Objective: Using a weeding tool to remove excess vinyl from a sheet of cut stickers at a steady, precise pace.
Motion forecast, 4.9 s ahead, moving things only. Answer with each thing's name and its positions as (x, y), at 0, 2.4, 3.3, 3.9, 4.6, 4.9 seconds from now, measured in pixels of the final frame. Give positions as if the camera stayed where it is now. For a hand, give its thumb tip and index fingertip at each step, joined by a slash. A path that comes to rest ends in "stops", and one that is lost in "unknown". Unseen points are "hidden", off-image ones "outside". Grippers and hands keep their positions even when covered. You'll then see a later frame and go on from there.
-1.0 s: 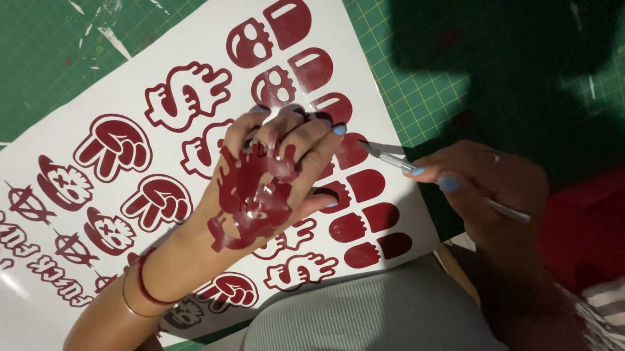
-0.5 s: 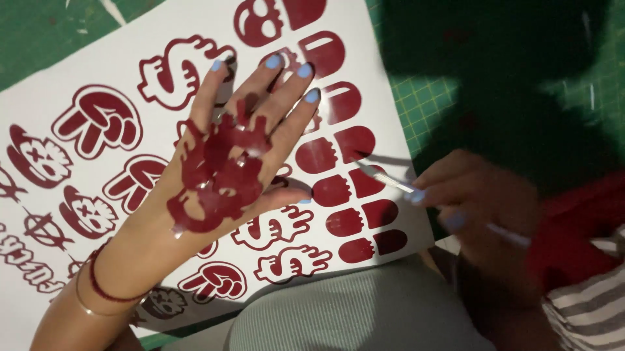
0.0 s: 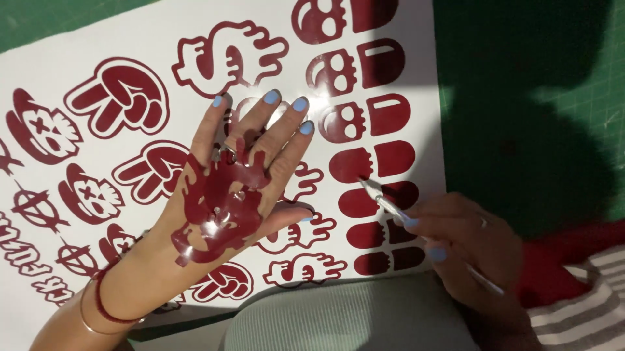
silver craft knife: (430, 235) (416, 243) (413, 236) (417, 245) stops
left hand: (317, 212)/(312, 123) (322, 210)/(337, 172) (340, 214)/(318, 112) stops
right hand: (432, 242)/(410, 230) (392, 247)/(394, 232) (392, 243)/(392, 227) (402, 254)/(398, 237) (399, 253)/(398, 239) (391, 249)/(393, 235)

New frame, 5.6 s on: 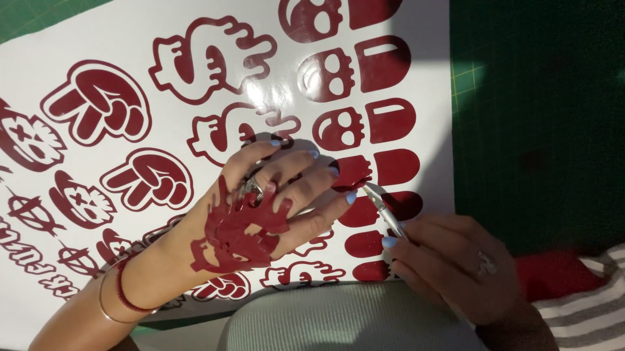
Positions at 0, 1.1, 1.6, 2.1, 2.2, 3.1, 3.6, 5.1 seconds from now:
silver craft knife: (417, 253) (414, 251) (415, 250) (422, 254) (426, 256) (409, 249) (408, 242) (412, 247)
left hand: (350, 203)/(307, 209) (304, 179)/(260, 186) (301, 172)/(269, 200) (293, 166)/(262, 191) (254, 163)/(248, 203) (304, 158)/(264, 190) (290, 143)/(248, 176) (334, 156)/(355, 152)
right hand: (395, 260)/(398, 243) (394, 254)/(394, 240) (391, 258)/(394, 239) (405, 261)/(400, 244) (412, 265)/(404, 244) (392, 260)/(388, 236) (392, 248)/(385, 229) (387, 246)/(387, 231)

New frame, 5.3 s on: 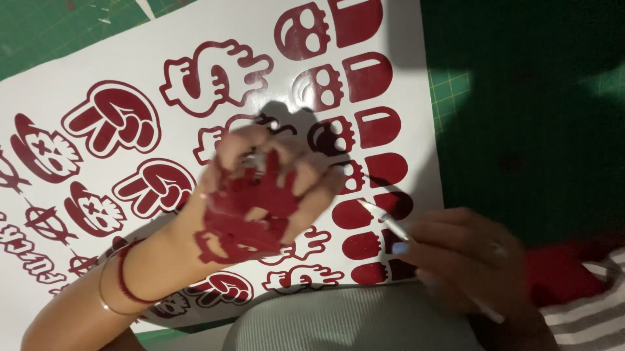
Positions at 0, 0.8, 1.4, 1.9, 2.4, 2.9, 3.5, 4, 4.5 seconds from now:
silver craft knife: (428, 258) (417, 255) (400, 248) (394, 242) (466, 241) (458, 146) (452, 153) (446, 150) (440, 148)
left hand: (218, 169)/(235, 159) (261, 192)/(196, 210) (265, 167)/(234, 203) (270, 174)/(241, 201) (318, 183)/(281, 194) (318, 219)/(330, 187) (314, 219)/(328, 185) (314, 220)/(330, 185) (239, 154)/(232, 171)
right hand: (412, 264)/(400, 248) (397, 263)/(395, 242) (393, 253)/(380, 234) (387, 245)/(375, 227) (435, 236)/(428, 232) (388, 160)/(381, 166) (390, 144)/(390, 170) (382, 148)/(385, 171) (375, 147)/(379, 171)

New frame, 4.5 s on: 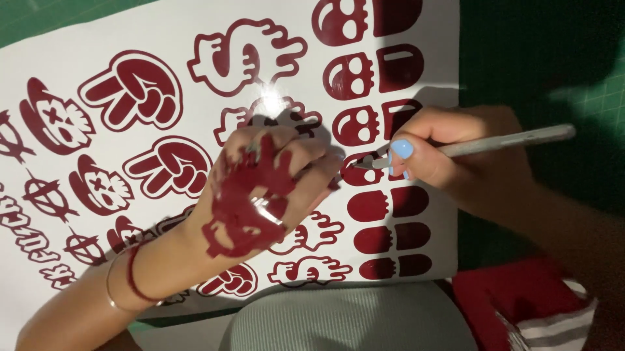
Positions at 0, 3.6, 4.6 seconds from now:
silver craft knife: (464, 148) (480, 266) (477, 270)
left hand: (267, 141)/(260, 157) (336, 226)/(318, 241) (369, 223)/(369, 213)
right hand: (400, 144)/(398, 169) (461, 243)/(442, 248) (456, 251)/(437, 253)

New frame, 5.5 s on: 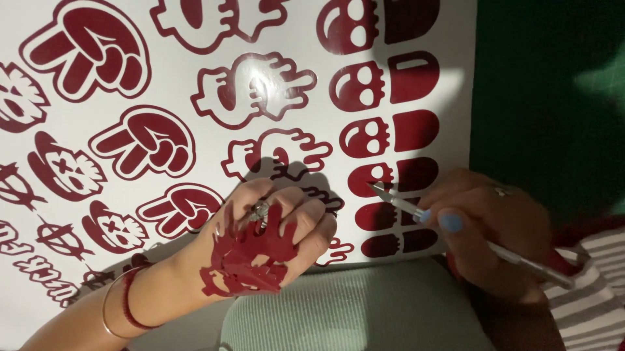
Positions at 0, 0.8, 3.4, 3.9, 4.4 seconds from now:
silver craft knife: (467, 235) (457, 224) (460, 252) (471, 267) (493, 270)
left hand: (331, 233)/(295, 238) (290, 175)/(291, 170) (327, 214)/(360, 197) (307, 216)/(295, 259) (348, 237)/(345, 245)
right hand: (444, 212)/(430, 215) (435, 202)/(419, 203) (440, 231)/(425, 238) (446, 251)/(430, 260) (478, 249)/(455, 262)

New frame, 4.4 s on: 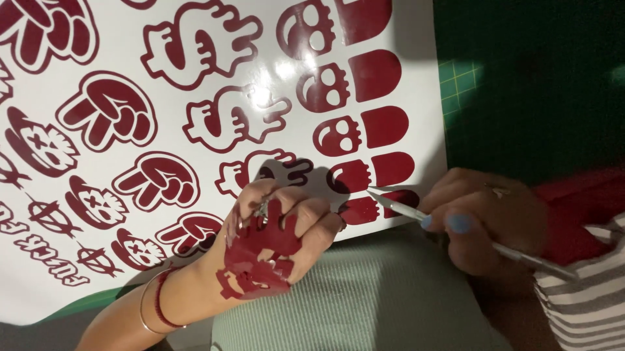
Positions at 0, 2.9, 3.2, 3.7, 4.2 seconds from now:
silver craft knife: (469, 236) outside outside outside outside
left hand: (325, 213)/(323, 221) (350, 270)/(333, 299) (324, 334)/(336, 340) (250, 332)/(247, 336) (268, 309)/(259, 308)
right hand: (449, 212)/(432, 231) outside/(425, 327) outside outside outside/(256, 335)

